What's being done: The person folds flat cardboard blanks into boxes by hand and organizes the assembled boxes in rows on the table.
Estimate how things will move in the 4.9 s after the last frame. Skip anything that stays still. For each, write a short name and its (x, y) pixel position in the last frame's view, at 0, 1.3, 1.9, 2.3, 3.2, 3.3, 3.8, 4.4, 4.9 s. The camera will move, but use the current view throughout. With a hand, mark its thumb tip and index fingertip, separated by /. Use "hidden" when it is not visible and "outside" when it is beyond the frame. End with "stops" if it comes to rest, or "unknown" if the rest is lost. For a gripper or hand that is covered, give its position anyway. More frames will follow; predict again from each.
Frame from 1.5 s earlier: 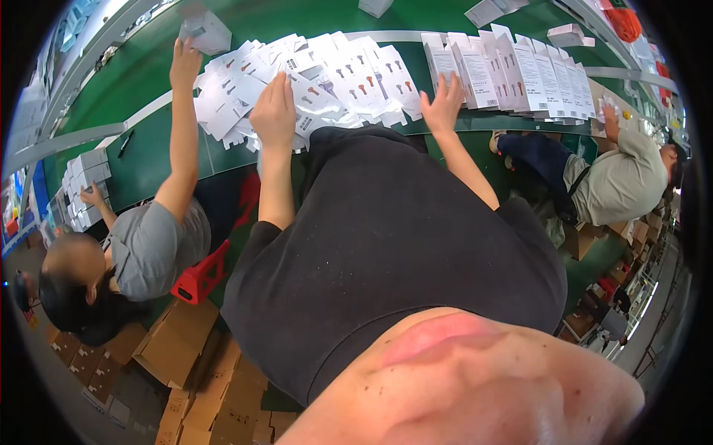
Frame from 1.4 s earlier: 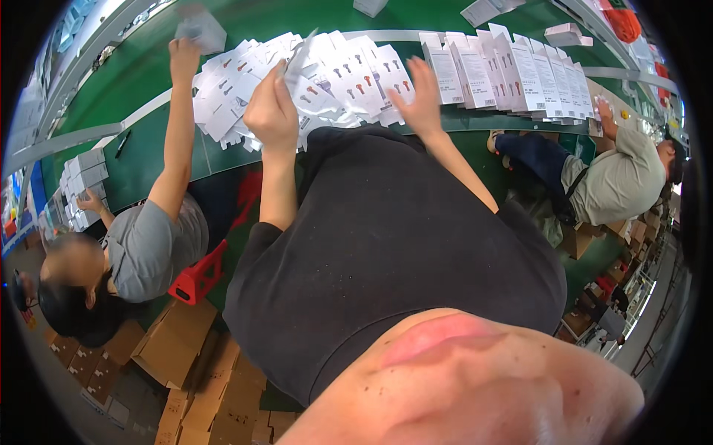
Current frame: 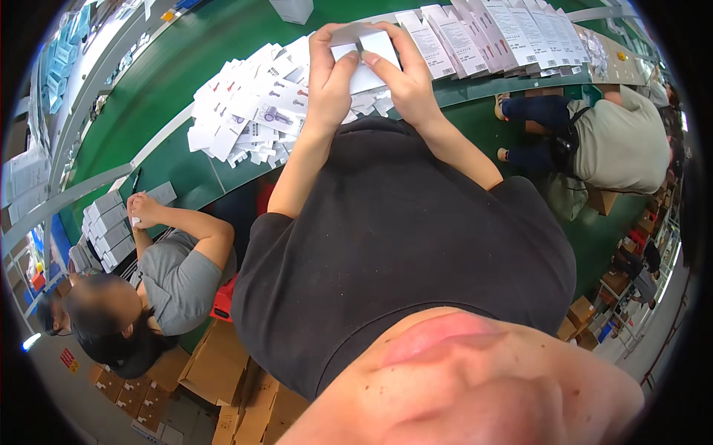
white cardboard box: (363, 58) (434, 46) stops
white cardboard box: hidden (294, 102) (292, 111) (350, 125) (430, 112) (446, 107) (447, 116) (443, 116) (470, 104)
left hand: (353, 55)/(348, 30) (325, 126)/(304, 98) (308, 142)/(306, 115) (349, 156)/(345, 120) (410, 118)/(397, 59) (422, 108)/(415, 60) (406, 96)/(403, 63) (387, 94)/(392, 79) (404, 113)/(378, 63)
right hand: (378, 58)/(368, 27) (396, 109)/(397, 101) (355, 141)/(351, 128) (343, 151)/(347, 92) (422, 99)/(419, 54) (427, 80)/(413, 56) (419, 89)/(406, 64) (407, 82)/(393, 56) (413, 75)/(407, 48)

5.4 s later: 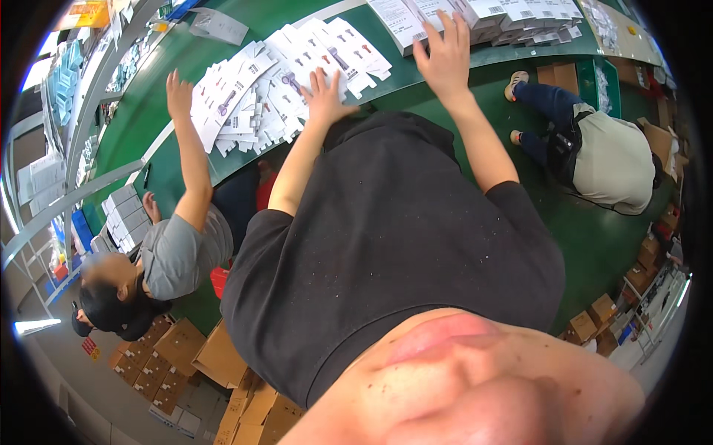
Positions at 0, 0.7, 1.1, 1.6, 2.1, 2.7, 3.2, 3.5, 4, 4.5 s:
white cardboard box: (437, 16) (413, 1) stops
white cardboard box: (309, 69) (329, 81) (301, 100) (301, 89) (313, 72) (332, 72) (337, 75) (344, 71) (420, 18) outside
left hand: (341, 102)/(334, 71) (346, 110)/(331, 80) (315, 118)/(309, 74) (326, 93)/(302, 41) (328, 58)/(323, 31) (333, 68)/(343, 55) (361, 98)/(333, 54) (366, 100)/(339, 55) (351, 83)/(328, 55) (341, 110)/(344, 73)
right hand: (417, 40)/(421, 26) (340, 110)/(332, 55) (324, 114)/(310, 61) (343, 84)/(333, 25) (344, 55)/(328, 31) (361, 56)/(341, 29) (365, 66)/(347, 40) (360, 69)/(348, 42) (400, 39)/(399, 24) (363, 68)/(364, 49)

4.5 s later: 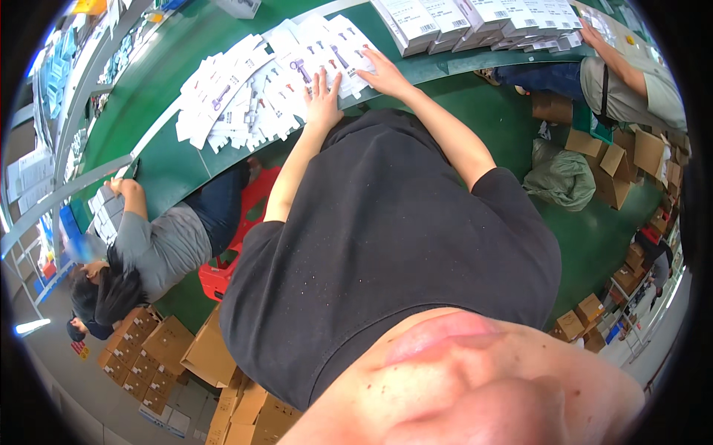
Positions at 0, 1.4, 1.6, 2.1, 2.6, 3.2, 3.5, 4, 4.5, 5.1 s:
white cardboard box: (326, 61) (334, 80) (323, 75) (344, 64) (347, 66) (347, 70) (344, 66) (372, 17) (423, 5) (423, 5)
white cardboard box: hidden hidden hidden hidden hidden hidden hidden hidden (254, 96) (326, 94)
left hand: (335, 110)/(339, 73) (306, 98)/(299, 69) (294, 88)/(274, 48) (343, 87)/(308, 45) (341, 68)/(346, 36) (336, 80)/(344, 60) (337, 82)/(343, 55) (316, 63)/(303, 36) (254, 88)/(242, 78) (300, 108)/(303, 89)
right hand: (359, 69)/(361, 50) (341, 113)/(317, 57) (340, 114)/(324, 51) (350, 58)/(339, 24) (360, 58)/(346, 33) (359, 73)/(341, 46) (359, 74)/(341, 47) (388, 51)/(393, 25) (426, 60)/(427, 56) (322, 115)/(350, 32)

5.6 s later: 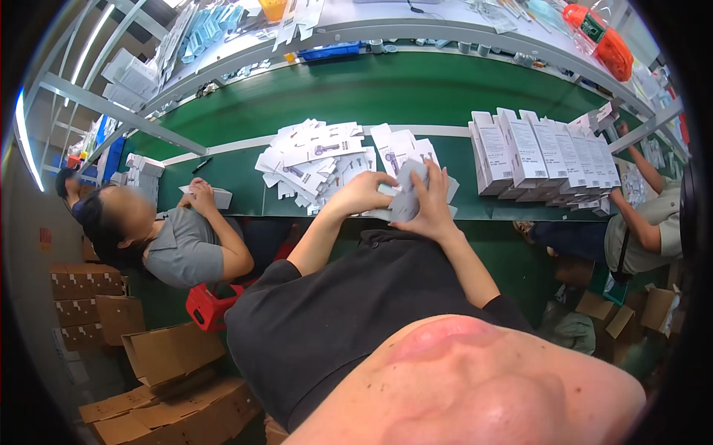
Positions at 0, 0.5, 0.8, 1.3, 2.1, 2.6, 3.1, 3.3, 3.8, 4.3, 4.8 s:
white cardboard box: (410, 194) (414, 166) (414, 175) (430, 183) (433, 190) (475, 150) (508, 142) stops
white cardboard box: (322, 147) (322, 147) (322, 147) (322, 147) (322, 147) (322, 147) (327, 146) (326, 148) (370, 107) (389, 167) (402, 171)
left hand: (389, 201)/(394, 184) (408, 180)/(414, 147) (411, 168)/(412, 144) (422, 184)/(436, 173) (428, 218)/(427, 172) (388, 164)/(383, 140) (351, 163)/(351, 140) (351, 165)/(353, 148) (362, 132)/(366, 120) (378, 203)/(392, 184) (381, 193)/(387, 177)
right hand: (403, 215)/(422, 165) (427, 184)/(434, 148) (419, 178)/(423, 150) (441, 180)/(433, 155) (444, 191)/(442, 165) (470, 182)/(485, 161) (500, 172)/(519, 160) (505, 173)/(522, 163) (413, 193)/(418, 172) (388, 208)/(400, 152) (402, 203)/(404, 153)

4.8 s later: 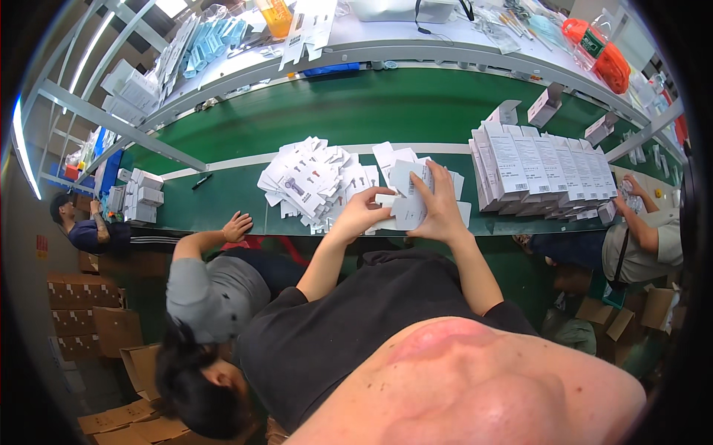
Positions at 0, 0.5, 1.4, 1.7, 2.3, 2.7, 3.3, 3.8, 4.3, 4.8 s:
white cardboard box: (414, 198) (425, 200) (437, 212) (430, 220) (462, 176) (468, 175) (469, 182) stops
white cardboard box: (417, 181) (417, 181) (417, 181) (417, 181) (417, 181) (404, 200) (419, 210) (420, 219) (470, 248) (454, 223)
left hand: (387, 214)/(392, 198) (415, 214)/(409, 171) (428, 219)/(436, 202) (421, 237)/(422, 199) (427, 236)/(428, 202) (408, 236)/(417, 214) (384, 220)/(388, 193) (379, 195)/(373, 162) (406, 223)/(415, 179) (422, 211)/(432, 197)
right hand: (407, 224)/(410, 175) (432, 218)/(437, 184) (439, 217)/(437, 190) (431, 222)/(435, 196) (458, 199)/(464, 182) (464, 198)/(469, 182) (396, 222)/(412, 172) (407, 230)/(422, 171) (438, 211)/(439, 177) (442, 208)/(438, 181)

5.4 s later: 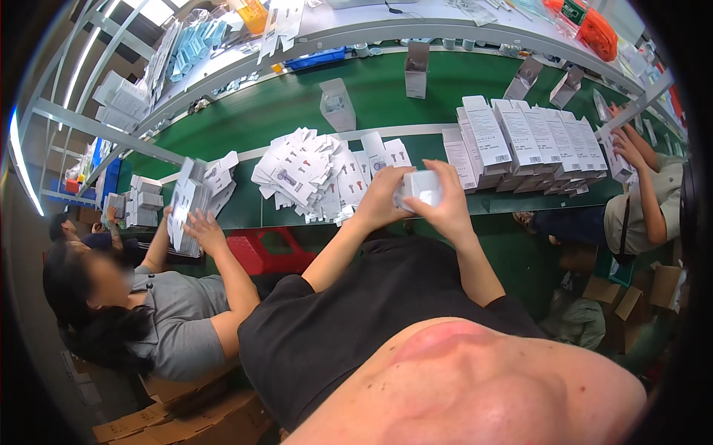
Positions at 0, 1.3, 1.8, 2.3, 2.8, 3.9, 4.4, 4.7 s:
white cardboard box: (420, 189) (437, 158) stops
white cardboard box: (385, 156) (385, 156) (385, 156) (387, 188) (380, 183) (283, 140) (282, 155) (297, 147)
left hand: (412, 200)/(411, 170) (386, 223)/(397, 204) (387, 223)/(398, 203) (383, 225)/(398, 207) (387, 207)/(391, 182) (351, 158)/(356, 137) (355, 166)/(364, 146) (365, 169)/(370, 160)
right hand: (426, 191)/(429, 162) (432, 184)/(437, 166) (432, 183)/(437, 166) (433, 184)/(438, 167) (399, 201)/(408, 164) (368, 155)/(368, 137) (375, 161)/(371, 145) (379, 167)/(375, 144)

